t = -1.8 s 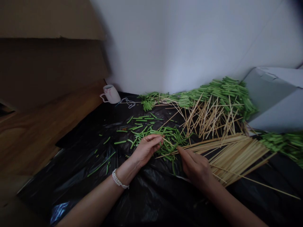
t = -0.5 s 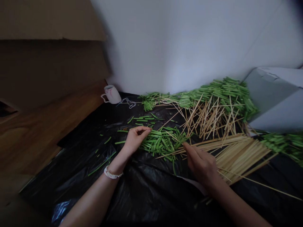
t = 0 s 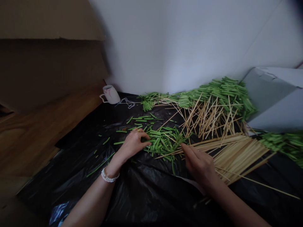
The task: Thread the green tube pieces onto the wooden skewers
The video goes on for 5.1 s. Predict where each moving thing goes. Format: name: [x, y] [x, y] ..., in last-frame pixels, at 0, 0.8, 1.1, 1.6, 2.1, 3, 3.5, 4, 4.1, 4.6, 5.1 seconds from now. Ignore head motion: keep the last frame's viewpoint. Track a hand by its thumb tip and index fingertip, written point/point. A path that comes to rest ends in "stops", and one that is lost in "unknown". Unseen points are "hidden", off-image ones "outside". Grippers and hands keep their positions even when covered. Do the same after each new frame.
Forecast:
wooden skewer with green pieces: [180, 144] [177, 146] [177, 147] [176, 147] [176, 147] [176, 148] [174, 148] [183, 142] [182, 142] [181, 144] [179, 145]
green tube piece: [148, 143] [155, 133] [157, 134] [159, 135] [159, 136] [161, 138] [169, 147] hidden hidden hidden hidden
green tube piece: hidden hidden hidden hidden hidden hidden hidden hidden hidden [161, 137] [152, 130]
left hand: [152, 143]/[151, 141] [156, 136]/[156, 132] [157, 139]/[157, 134] [158, 140]/[158, 135] [158, 139]/[157, 136] [160, 142]/[159, 139] [169, 149]/[168, 147] [157, 137]/[158, 136] [159, 141]/[162, 138] [161, 143]/[165, 143] [157, 135]/[156, 129]
right hand: [189, 153]/[180, 143] [187, 156]/[178, 146] [186, 156]/[178, 147] [186, 156]/[177, 147] [186, 157]/[178, 148] [186, 158]/[177, 150] [183, 158]/[174, 149] [193, 151]/[184, 140] [192, 152]/[182, 142] [189, 154]/[181, 144] [188, 155]/[179, 144]

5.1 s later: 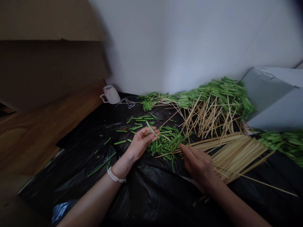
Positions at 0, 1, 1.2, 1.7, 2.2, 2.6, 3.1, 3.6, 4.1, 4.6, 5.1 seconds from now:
green tube piece: [152, 129] [159, 133] [160, 134] [161, 136] [162, 137] [163, 139] [165, 142] [166, 145] hidden hidden hidden
green tube piece: hidden hidden hidden hidden hidden hidden hidden hidden hidden [154, 143] [158, 132]
left hand: [156, 134]/[155, 128] [158, 137]/[158, 134] [159, 139]/[159, 135] [160, 141]/[159, 138] [162, 142]/[160, 139] [163, 144]/[162, 141] [165, 146]/[163, 143] [167, 148]/[166, 146] [154, 133]/[154, 134] [158, 143]/[157, 143] [157, 136]/[156, 132]
right hand: [188, 154]/[179, 143] [187, 154]/[177, 145] [187, 154]/[178, 146] [186, 155]/[177, 148] [185, 155]/[177, 149] [184, 155]/[176, 150] [181, 155]/[174, 153] [183, 157]/[174, 152] [188, 150]/[181, 144] [184, 152]/[178, 144] [187, 152]/[179, 142]

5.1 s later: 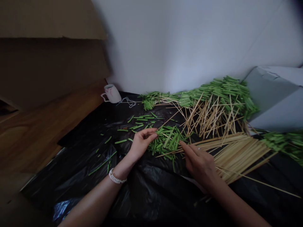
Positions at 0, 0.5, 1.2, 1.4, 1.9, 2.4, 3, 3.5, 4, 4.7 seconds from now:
green tube piece: [159, 132] [160, 133] [159, 135] [160, 136] [160, 136] [164, 140] hidden hidden hidden hidden
green tube piece: hidden hidden hidden hidden hidden hidden hidden [154, 134] [157, 131] [160, 134]
left hand: [158, 135]/[157, 131] [160, 137]/[158, 132] [159, 136]/[159, 134] [159, 136]/[159, 134] [159, 136]/[159, 134] [163, 140]/[162, 138] [152, 130]/[154, 127] [154, 137]/[157, 133] [154, 133]/[155, 132] [159, 136]/[160, 134]

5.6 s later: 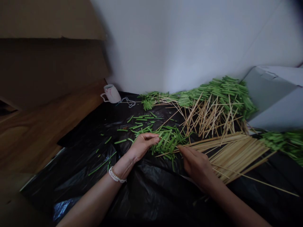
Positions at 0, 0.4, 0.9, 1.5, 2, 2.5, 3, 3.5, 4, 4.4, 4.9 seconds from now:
wooden skewer with green pieces: [177, 146] [177, 146] [176, 144] [185, 122] [219, 112] hidden hidden hidden hidden hidden hidden
long bare wooden skewer: [252, 179] [252, 179] [252, 179] [252, 179] [252, 179] [252, 179] [249, 177] [245, 175] [239, 170] [241, 172] [241, 172]
left hand: [160, 139]/[159, 137] [161, 140]/[160, 138] [164, 142]/[165, 142] [148, 130]/[151, 125] [153, 130]/[158, 130] [154, 132]/[159, 131] [155, 132]/[160, 132] [156, 133]/[160, 133] [156, 133]/[160, 133] stops
right hand: [187, 155]/[178, 147] [187, 155]/[177, 147] [188, 153]/[177, 144] [213, 138]/[208, 129] [228, 124]/[222, 125] [231, 125]/[242, 115] [213, 152]/[211, 156] [207, 151]/[203, 152] [210, 151]/[207, 154] [211, 150]/[206, 153] [202, 145]/[202, 149]

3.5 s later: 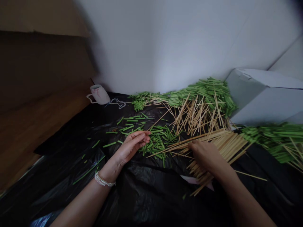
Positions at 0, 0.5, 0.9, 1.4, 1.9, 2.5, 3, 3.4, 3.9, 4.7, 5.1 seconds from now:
wooden skewer: hidden hidden [193, 143] [189, 141] [183, 153] [181, 144] [180, 144] [179, 144] [175, 147] stops
long bare wooden skewer: [227, 168] [222, 165] [223, 167] stops
left hand: [145, 134]/[150, 134] [146, 135]/[150, 134] [146, 135]/[150, 134] [147, 136]/[151, 134] [157, 152]/[159, 148] [142, 130]/[142, 132] [149, 144]/[143, 146] [149, 143]/[147, 143] [149, 138]/[149, 137] stops
right hand: [196, 149]/[192, 150] [198, 149]/[196, 151] [199, 148]/[195, 150] [190, 143]/[190, 147] [175, 152]/[166, 146] [183, 148]/[174, 140] [179, 147]/[174, 141] [180, 148]/[174, 140] [182, 151]/[170, 142] stops

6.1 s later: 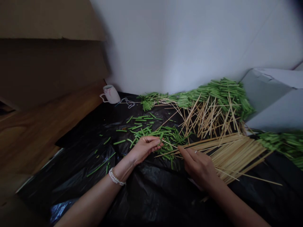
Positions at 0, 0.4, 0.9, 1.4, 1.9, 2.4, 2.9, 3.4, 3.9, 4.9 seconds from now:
green tube piece: [161, 139] [160, 139] [161, 138] [160, 138] [160, 138] [161, 140] [171, 149] [176, 141] stops
green tube piece: hidden hidden hidden hidden hidden hidden hidden [151, 133] [156, 131] [158, 133]
left hand: [161, 141]/[162, 141] [161, 138]/[160, 137] [161, 139]/[161, 136] [160, 138]/[160, 135] [159, 138]/[159, 136] [161, 140]/[161, 139] [170, 151]/[170, 148] [154, 136]/[157, 133] [154, 134]/[155, 132] [158, 136]/[160, 135]
right hand: [188, 157]/[179, 147] [188, 156]/[178, 146] [188, 154]/[179, 145] [188, 154]/[179, 145] [189, 155]/[179, 145] [188, 156]/[178, 146] [183, 157]/[174, 148] [189, 153]/[179, 144] stops

